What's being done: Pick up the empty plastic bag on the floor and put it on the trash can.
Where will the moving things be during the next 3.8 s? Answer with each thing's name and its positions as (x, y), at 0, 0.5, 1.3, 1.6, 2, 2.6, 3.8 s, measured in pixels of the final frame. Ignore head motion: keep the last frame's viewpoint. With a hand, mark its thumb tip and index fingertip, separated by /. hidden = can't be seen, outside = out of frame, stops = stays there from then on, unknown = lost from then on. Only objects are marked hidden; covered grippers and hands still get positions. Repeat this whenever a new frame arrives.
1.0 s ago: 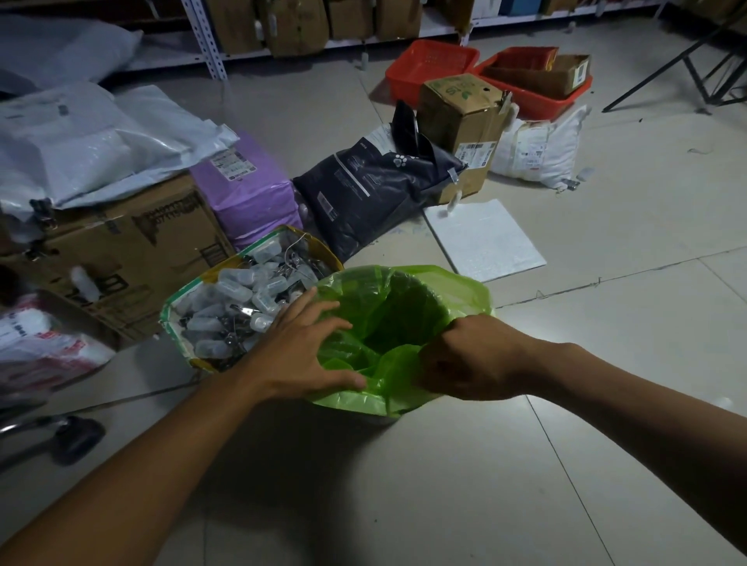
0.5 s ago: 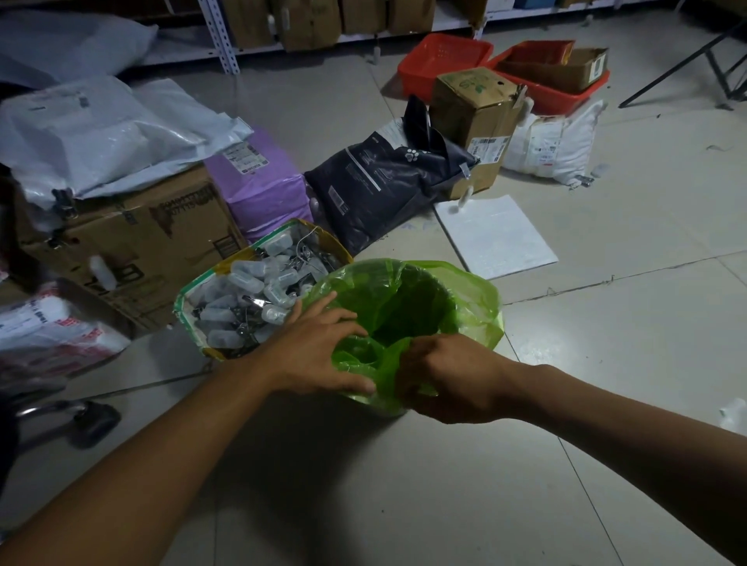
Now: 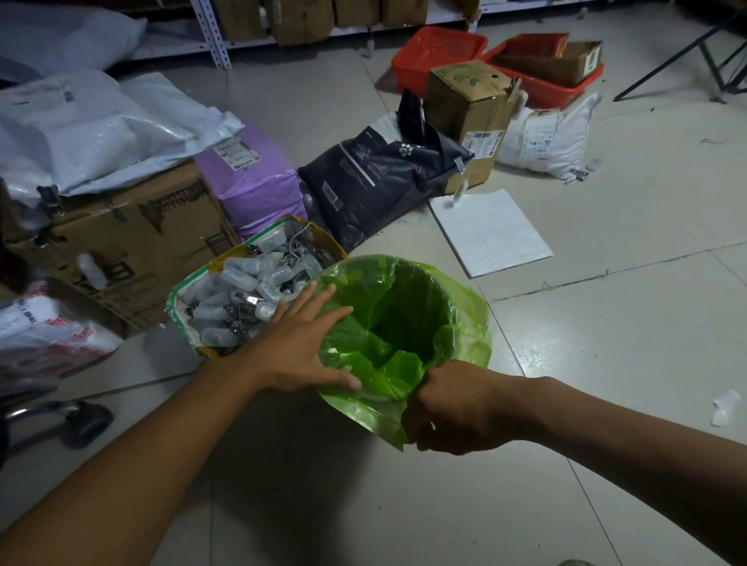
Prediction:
green plastic bag: (399, 341) (397, 346) (397, 344) (403, 346) (412, 346) (413, 345) (414, 353)
left hand: (359, 384)/(352, 302) (335, 398)/(347, 298) (336, 372)/(317, 281) (328, 394)/(307, 280) (328, 382)/(310, 276) (330, 386)/(315, 279) (332, 381)/(324, 281)
right hand: (416, 438)/(407, 436) (379, 354)/(377, 353) (364, 376)/(349, 347) (365, 388)/(343, 336) (356, 366)/(365, 349) (363, 387)/(362, 387) (393, 388)/(393, 383)

